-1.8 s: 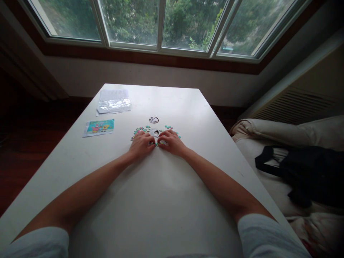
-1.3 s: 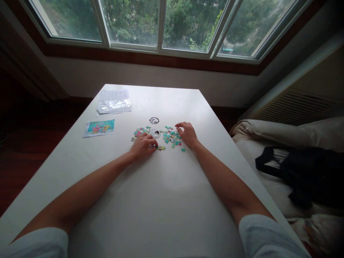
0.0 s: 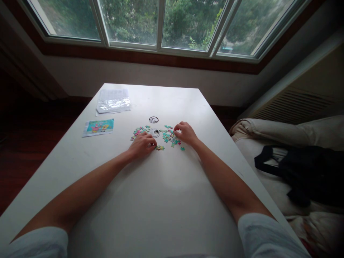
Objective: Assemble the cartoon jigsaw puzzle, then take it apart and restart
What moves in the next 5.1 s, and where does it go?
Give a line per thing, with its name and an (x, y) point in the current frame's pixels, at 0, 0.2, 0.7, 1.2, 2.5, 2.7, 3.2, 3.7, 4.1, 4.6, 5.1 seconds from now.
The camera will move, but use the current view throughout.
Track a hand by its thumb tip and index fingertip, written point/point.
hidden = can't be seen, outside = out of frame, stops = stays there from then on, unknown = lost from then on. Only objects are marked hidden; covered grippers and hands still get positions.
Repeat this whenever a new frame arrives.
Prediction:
yellow puzzle piece: hidden (173, 136) (173, 134) (172, 133) (158, 142) stops
right hand: (175, 132)/(175, 132) (172, 136)/(174, 135) (173, 135)/(172, 134) (172, 134)/(172, 134) (161, 144)/(160, 143) (159, 145)/(161, 145) (159, 147)/(159, 145) (168, 135)/(167, 136) (170, 133)/(171, 134) (160, 147)/(162, 145) (160, 146)/(161, 145)

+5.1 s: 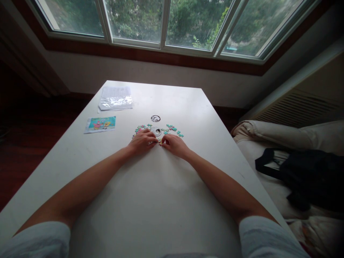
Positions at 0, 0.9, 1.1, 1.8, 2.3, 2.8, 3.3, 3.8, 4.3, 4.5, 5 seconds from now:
dark and yellow puzzle piece: hidden hidden hidden hidden hidden hidden (174, 138) (172, 137) (160, 140) stops
left hand: (156, 143)/(158, 143) (155, 143)/(158, 144) (156, 144)/(158, 145) (156, 144)/(160, 146) (145, 131)/(149, 131) (138, 127)/(142, 124) (139, 127)/(143, 125) (140, 128)/(144, 125) (158, 137)/(159, 138) stops
right hand: (162, 145)/(163, 144) (165, 139)/(167, 141) (171, 136)/(172, 139) (184, 134)/(183, 134) (183, 131)/(181, 132) (179, 133)/(176, 133) (171, 139)/(172, 139) (171, 138)/(171, 138) (161, 142)/(165, 139) (161, 141)/(166, 140) (161, 142)/(165, 142)

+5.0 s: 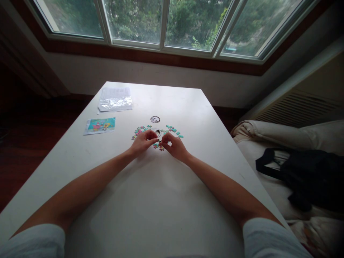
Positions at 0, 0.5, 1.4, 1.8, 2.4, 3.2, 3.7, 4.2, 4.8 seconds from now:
dark and yellow puzzle piece: (160, 141) (160, 141) (159, 145) (162, 149) (163, 153) (165, 158) stops
left hand: (160, 140)/(157, 139) (160, 140)/(157, 139) (156, 145)/(158, 145) (161, 150)/(162, 149) (166, 158)/(166, 157) (141, 131)/(142, 132) (138, 135)/(140, 135) (137, 135)/(141, 134) (137, 134)/(138, 134)
right hand: (160, 143)/(164, 143) (160, 143)/(165, 142) (164, 140)/(166, 141) (169, 135)/(171, 136) (175, 130)/(176, 132) (174, 131)/(175, 133) (173, 132)/(174, 133) stops

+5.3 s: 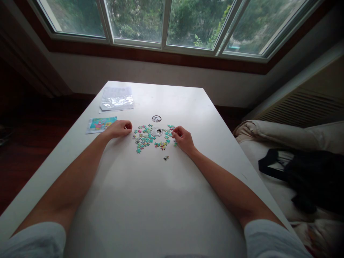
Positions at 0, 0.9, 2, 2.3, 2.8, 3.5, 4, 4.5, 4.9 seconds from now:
turquoise puzzle piece: hidden (139, 136) (151, 147) (153, 146) (154, 146) (155, 147) (154, 146) (154, 146) (159, 144)
left hand: (131, 131)/(131, 131) (140, 136)/(139, 137) (152, 150)/(150, 146) (151, 149)/(154, 146) (152, 149)/(151, 148) (153, 150)/(156, 146) (153, 149)/(157, 147) (152, 150)/(154, 146) (158, 147)/(160, 144)
right hand: (173, 133)/(174, 134) (172, 133)/(173, 134) (172, 133)/(173, 135) (172, 133)/(173, 135) (171, 134)/(172, 135) (169, 137)/(169, 138) (165, 145)/(166, 142) stops

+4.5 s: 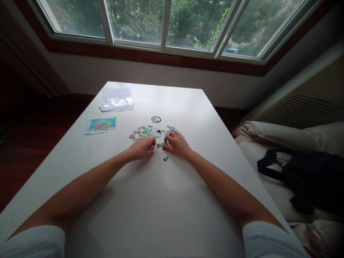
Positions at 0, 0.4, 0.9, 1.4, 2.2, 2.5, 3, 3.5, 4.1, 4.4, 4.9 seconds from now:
left hand: (151, 151)/(154, 147) (157, 148)/(160, 145) (161, 147)/(160, 146) (159, 146)/(157, 147) (157, 148)/(159, 147) (156, 148)/(156, 146) (157, 149)/(157, 147) (158, 149)/(156, 148) (161, 155)/(160, 154) stops

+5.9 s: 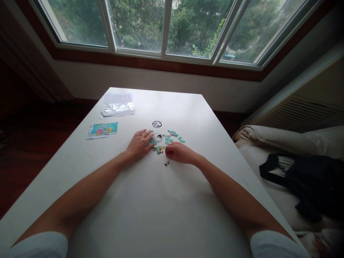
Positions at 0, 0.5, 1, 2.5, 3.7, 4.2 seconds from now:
yellow puzzle piece: hidden hidden (150, 130) (152, 128) (163, 147) (162, 147)
left hand: (153, 144)/(155, 136) (149, 140)/(151, 135) (147, 139)/(149, 135) (147, 139)/(149, 135) (156, 152)/(162, 152) (156, 152)/(161, 152)
right hand: (167, 156)/(168, 157) (157, 134)/(157, 134) (150, 131)/(150, 130) (152, 129)/(152, 127) (165, 148)/(165, 148) (164, 148)/(164, 149)

